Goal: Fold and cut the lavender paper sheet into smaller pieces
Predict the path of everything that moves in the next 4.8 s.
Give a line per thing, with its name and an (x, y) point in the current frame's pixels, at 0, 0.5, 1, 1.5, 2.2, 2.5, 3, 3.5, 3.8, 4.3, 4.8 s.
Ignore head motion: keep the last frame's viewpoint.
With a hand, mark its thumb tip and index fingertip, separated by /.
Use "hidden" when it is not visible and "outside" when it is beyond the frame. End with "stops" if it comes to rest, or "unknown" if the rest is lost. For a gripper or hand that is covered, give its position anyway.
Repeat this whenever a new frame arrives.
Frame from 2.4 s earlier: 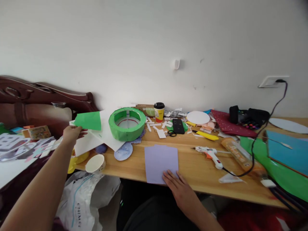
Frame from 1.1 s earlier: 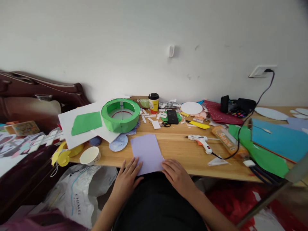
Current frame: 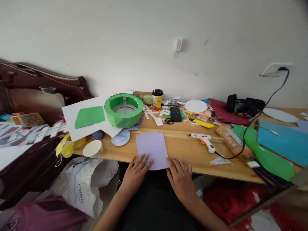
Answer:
yellow utility knife: (203, 123) (203, 123) (194, 121) (180, 127) (159, 136) (158, 135) (157, 135) (155, 135) (156, 137) (157, 138) (160, 142)
left hand: (143, 169)/(153, 161) (147, 168)/(148, 155) (155, 149)/(157, 140) (160, 149)/(162, 139) (154, 140)/(155, 134) (151, 139)/(154, 134) (150, 139)/(153, 132) (151, 139)/(153, 131) (151, 139)/(153, 132) (150, 139)/(152, 131) (155, 139)/(153, 131)
right hand: (169, 168)/(165, 159) (166, 169)/(164, 162) (194, 120)/(194, 119) unknown

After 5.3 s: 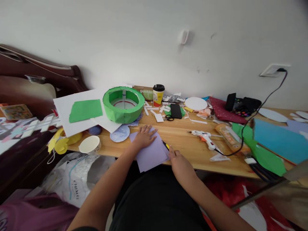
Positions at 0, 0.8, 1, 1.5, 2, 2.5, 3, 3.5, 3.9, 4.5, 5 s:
yellow utility knife: (167, 146) (195, 179) (182, 142) (194, 127) (203, 117) stops
left hand: (155, 136)/(157, 129) (156, 135)/(158, 129) (159, 140)/(161, 131) (164, 170)/(165, 151) (165, 162)/(167, 146) (158, 156)/(156, 143) (159, 143)/(156, 132) (158, 143)/(154, 131) stops
right hand: (174, 156)/(169, 147) (201, 190)/(194, 176) (188, 151)/(185, 141) (194, 112)/(194, 108) (190, 109)/(191, 109) (163, 149)/(165, 151) (162, 144)/(164, 146) (161, 141)/(163, 142) (161, 138)/(161, 140) (157, 134)/(157, 136) (158, 134)/(158, 135)

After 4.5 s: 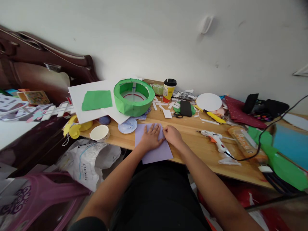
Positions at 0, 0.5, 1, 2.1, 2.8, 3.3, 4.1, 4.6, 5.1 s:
lavender paper sheet: (153, 143) (153, 143) (153, 144) (153, 143) (152, 143) (152, 142) (155, 139) (159, 142) (160, 139)
thin lavender paper strip: hidden hidden hidden (164, 131) (163, 128) (194, 179) (204, 170) (204, 170) hidden
right hand: (164, 130)/(164, 132) (165, 130)/(165, 131) (162, 128)/(162, 131) (163, 126)/(164, 127) (165, 125)/(167, 125) (205, 188)/(198, 186) (168, 162)/(168, 151) (176, 168)/(173, 157) (200, 189)/(196, 192)

